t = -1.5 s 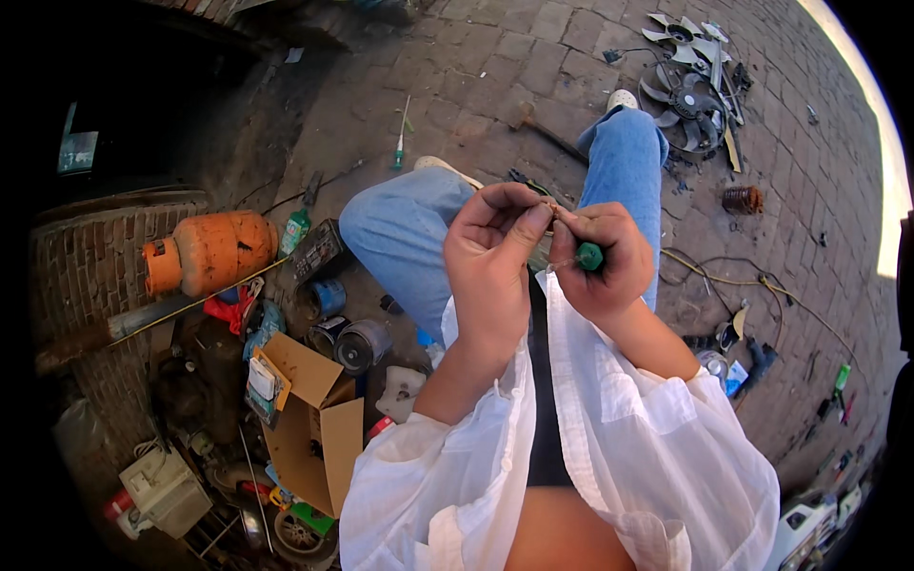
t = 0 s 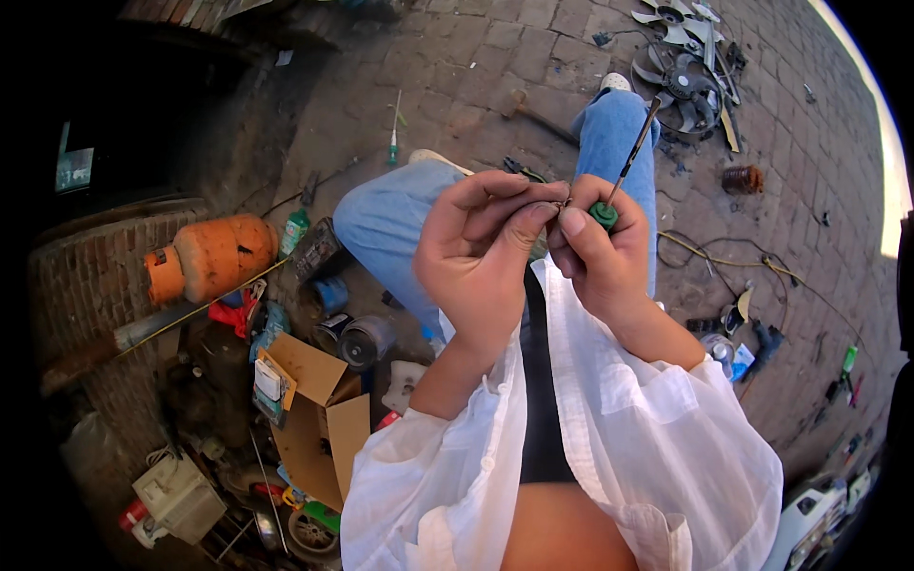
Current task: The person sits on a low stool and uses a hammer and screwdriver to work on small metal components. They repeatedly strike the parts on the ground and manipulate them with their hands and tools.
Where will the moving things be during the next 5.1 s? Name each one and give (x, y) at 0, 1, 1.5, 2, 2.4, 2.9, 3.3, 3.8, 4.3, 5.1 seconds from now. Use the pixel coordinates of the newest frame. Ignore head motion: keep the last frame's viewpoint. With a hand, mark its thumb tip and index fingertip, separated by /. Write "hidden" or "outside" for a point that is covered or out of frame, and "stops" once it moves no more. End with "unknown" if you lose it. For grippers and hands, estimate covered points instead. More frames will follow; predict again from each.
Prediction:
green-handled screwdriver: (610, 200) (593, 211) (602, 196) (607, 190) (601, 181) (585, 182) (571, 175) (548, 162) (550, 165) (540, 174)
small metal component with copper winding: (561, 204) (532, 213) (545, 220) (522, 191) (521, 186) (508, 182) (509, 182) (501, 178) (492, 180) (507, 199)
left hand: (537, 208)/(514, 178) (509, 202)/(502, 173) (547, 231)/(532, 194) (518, 197)/(522, 166) (504, 191)/(515, 160) (487, 189)/(499, 169) (497, 191)/(494, 172) (483, 196)/(482, 172) (480, 193)/(456, 158) (493, 218)/(463, 178)
right hand: (566, 214)/(572, 232) (600, 218)/(573, 259) (588, 197)/(572, 225) (590, 196)/(576, 219) (578, 180)/(561, 199) (555, 186)/(550, 202) (543, 183)/(537, 198) (511, 175)/(510, 182) (505, 184)/(510, 184) (520, 195)/(515, 202)

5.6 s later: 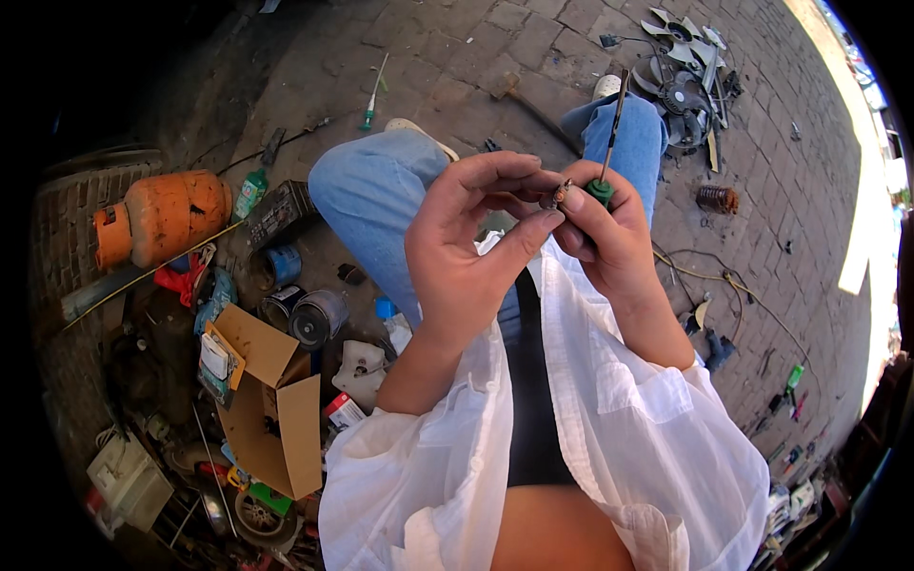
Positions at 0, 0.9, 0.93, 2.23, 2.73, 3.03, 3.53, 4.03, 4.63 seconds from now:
green-handled screwdriver: (601, 180) (614, 200) (613, 201) (476, 78) (493, 125) (491, 137) (482, 139) stops
rusty hammer: (536, 113) (536, 113) (536, 113) (536, 113) (536, 113) (536, 113) (536, 113) (536, 121) (515, 99)
small metal component with copper winding: (558, 197) (546, 194) (545, 194) (420, 81) (448, 81) (458, 67) (459, 64) (460, 60) (453, 73)
left hand: (551, 217)/(523, 160) (528, 201)/(512, 165) (527, 200)/(511, 166) (418, 83)/(417, 79) (450, 80)/(448, 79) (459, 71)/(452, 65) (470, 85)/(465, 75) (465, 63)/(461, 56) (458, 76)/(454, 70)
right hand: (570, 191)/(555, 195) (562, 206)/(559, 203) (562, 205)/(559, 202) (464, 81)/(471, 89) (486, 125)/(494, 126) (489, 138)/(493, 134) (524, 123)/(535, 110) (542, 131)/(552, 123) (513, 102)/(516, 120)

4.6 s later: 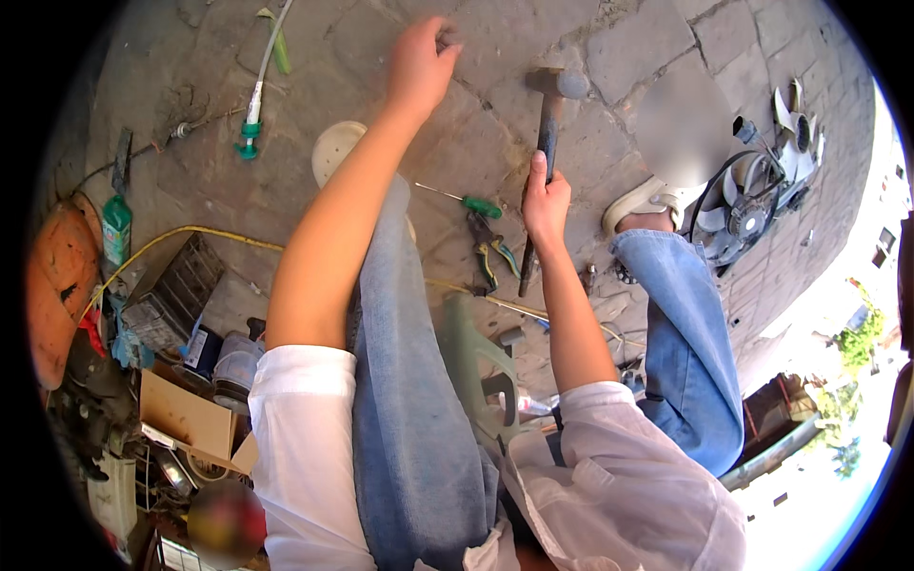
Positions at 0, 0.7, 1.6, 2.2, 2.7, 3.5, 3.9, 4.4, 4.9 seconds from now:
rusty hammer: (548, 140) (590, 148) (584, 157) (577, 206) (578, 204) stops
small metal component with copper winding: (446, 39) (403, 106) (438, 98) hidden hidden hidden hidden hidden (482, 97)
left hand: (455, 50)/(449, 33) (415, 114)/(410, 98) (452, 108)/(449, 92) (488, 98)/(510, 72) (498, 97)/(531, 77) (509, 96)/(526, 68) (510, 86)/(529, 56) (509, 121)/(516, 100) (509, 220)/(520, 211)
right hand: (546, 159)/(535, 190) (579, 176)/(553, 202) (576, 183)/(551, 208) (561, 217)/(549, 243) unknown

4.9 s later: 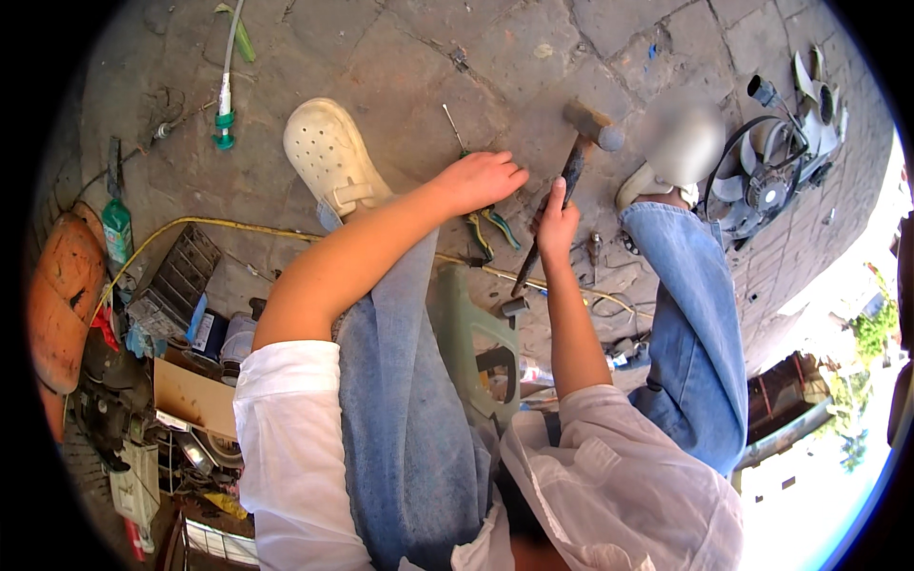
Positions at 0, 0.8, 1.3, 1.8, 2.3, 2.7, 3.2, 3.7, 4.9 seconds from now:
rusty hammer: (574, 166) (563, 166) (482, 170) (482, 170) (482, 170) (482, 170) (482, 170) (482, 170) (532, 151)
tiny metal fragment: hidden hidden (494, 118) (480, 131) (465, 140) (473, 160) (472, 149) (452, 154) hidden
left hand: (504, 187)/(515, 177) (506, 184)/(509, 180) (481, 122)/(482, 79) (453, 138)/(440, 68) (451, 151)/(422, 72) (452, 170)/(443, 105) (443, 158)/(448, 104) (440, 160)/(446, 122) (352, 38)/(348, 27)
right hand: (560, 180)/(548, 211) (559, 180)/(552, 211) (546, 175)/(555, 179) (493, 139)/(498, 128) (473, 151)/(491, 142) (495, 153)/(494, 157) (502, 145)/(496, 150) (460, 163)/(472, 153) (509, 172)/(532, 174)

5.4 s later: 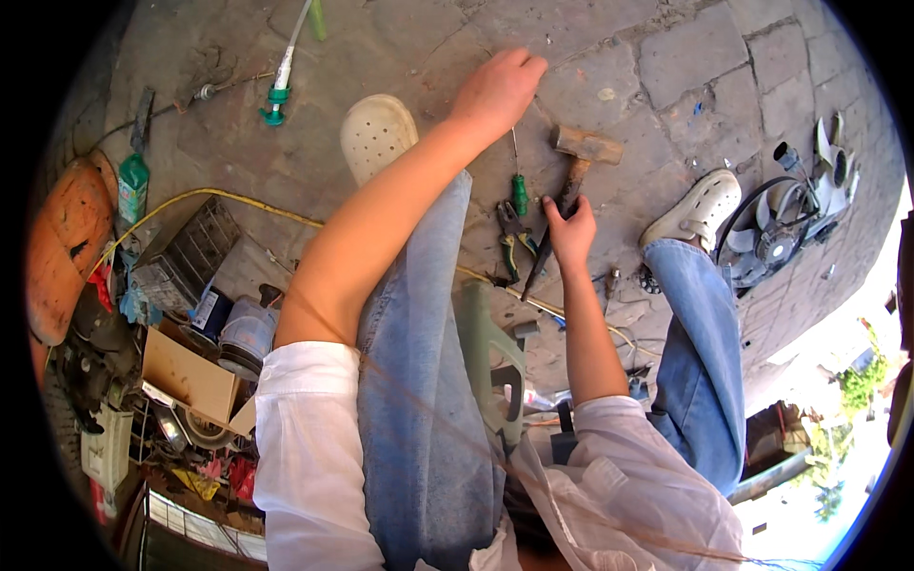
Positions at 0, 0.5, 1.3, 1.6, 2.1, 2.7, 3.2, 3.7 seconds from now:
rusty hammer: (573, 186) (558, 218) stops
small metal component with copper winding: hidden (550, 120) (539, 161) (545, 157) (542, 164) (545, 170) (531, 156) (455, 94)
left hand: (529, 89)/(535, 70) (534, 124)/(540, 108) (530, 168)/(535, 150) (532, 163)/(534, 140) (532, 174)/(536, 147) (533, 175)/(536, 148) (519, 165)/(528, 138) (455, 101)/(458, 90)
right hand: (547, 200)/(564, 206) (558, 156)/(573, 141) (549, 175)/(557, 164) (556, 168)/(563, 148) (552, 173)/(560, 160) (559, 170)/(548, 161) (544, 163)/(546, 157) (572, 175)/(589, 183)

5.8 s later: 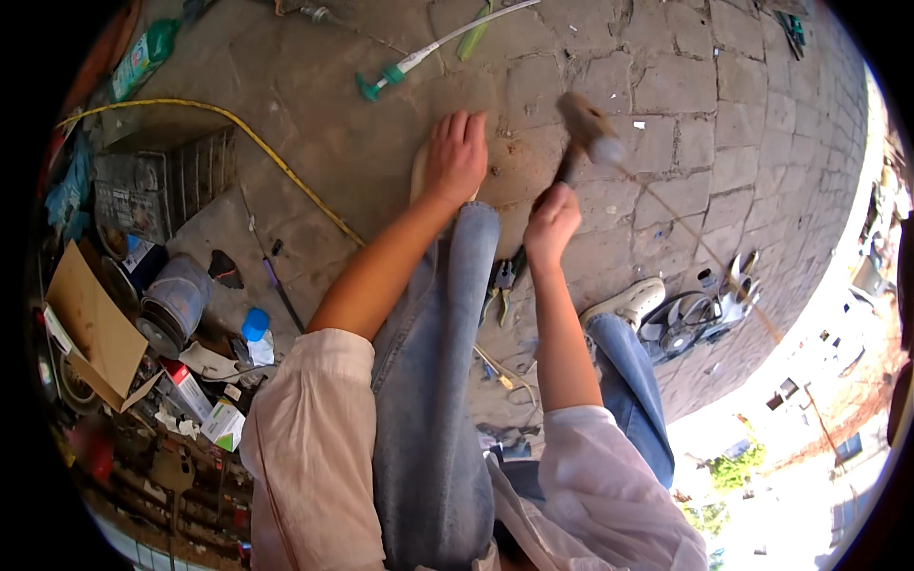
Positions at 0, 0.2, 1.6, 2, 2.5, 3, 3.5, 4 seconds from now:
rusty hammer: (570, 164) (545, 154) (542, 162) (587, 231) (581, 242) stops
small metal component with copper winding: hidden hidden hidden hidden (535, 138) (612, 302) (609, 300) (625, 310)
left hand: (475, 137)/(478, 116) (471, 141)/(473, 121) (475, 135)/(476, 116) (499, 129)/(497, 114) (531, 151)/(538, 131) (599, 303)/(628, 247) (594, 301)/(613, 260) (602, 306)/(638, 276)
right hand: (561, 172)/(542, 200) (561, 169)/(537, 209) (545, 177)/(530, 209) (574, 244)/(559, 265) (574, 247)/(591, 236) (608, 310)/(615, 299) (624, 308)/(614, 305) (614, 318)/(629, 298)

